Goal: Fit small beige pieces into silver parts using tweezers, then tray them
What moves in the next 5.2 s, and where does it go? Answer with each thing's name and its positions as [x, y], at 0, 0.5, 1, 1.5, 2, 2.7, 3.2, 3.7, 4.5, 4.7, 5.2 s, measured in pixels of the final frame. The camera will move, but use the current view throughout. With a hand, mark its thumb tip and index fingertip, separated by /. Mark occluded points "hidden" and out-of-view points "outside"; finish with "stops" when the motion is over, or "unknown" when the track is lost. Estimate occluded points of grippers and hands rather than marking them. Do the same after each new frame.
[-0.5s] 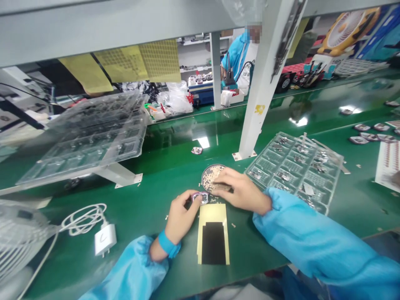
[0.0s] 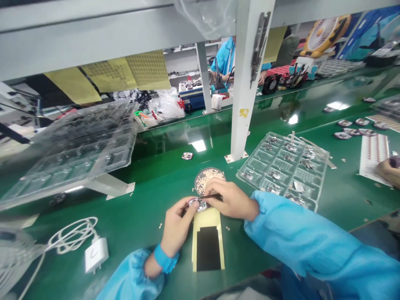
black tweezers: [211, 197] [225, 172] [214, 201] [216, 198] [216, 203] [222, 198] [218, 204] [217, 205] [215, 202] [213, 203] [248, 171]
silver square casing: [198, 204] [167, 190] [135, 177] stops
silver square casing: [187, 156] [187, 156] [181, 184] [196, 222] [197, 221] [194, 221] [196, 220] [196, 221] [195, 220] [192, 219] [190, 215]
left hand: [199, 203]/[200, 200] [181, 158]/[173, 156] [192, 186]/[185, 174] [204, 228]/[206, 209] [204, 227]/[205, 207] [203, 217]/[206, 210] [202, 218]/[206, 206] [202, 218]/[206, 206] [200, 224]/[205, 208] [201, 220]/[203, 206] [199, 211]/[193, 201]
right hand: [206, 200]/[205, 198] [220, 171]/[223, 178] [208, 209]/[209, 208] [212, 207]/[213, 207] [211, 215]/[212, 213] [215, 205]/[214, 204] [212, 213]/[207, 211] [212, 213]/[206, 213] [209, 211]/[208, 209] [209, 208]/[211, 207] [245, 175]/[248, 180]

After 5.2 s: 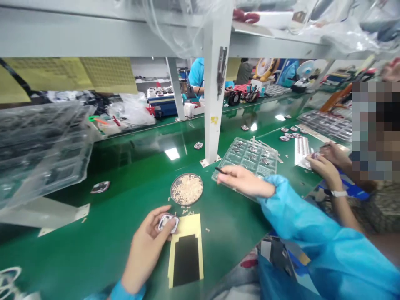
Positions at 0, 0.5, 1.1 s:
black tweezers: [221, 171] [257, 141] [191, 191]
left hand: [177, 219]/[169, 210] [178, 218]/[175, 216] [166, 212]/[174, 211]
right hand: [219, 175]/[222, 180] [253, 149]/[258, 149] [181, 208]/[182, 204]

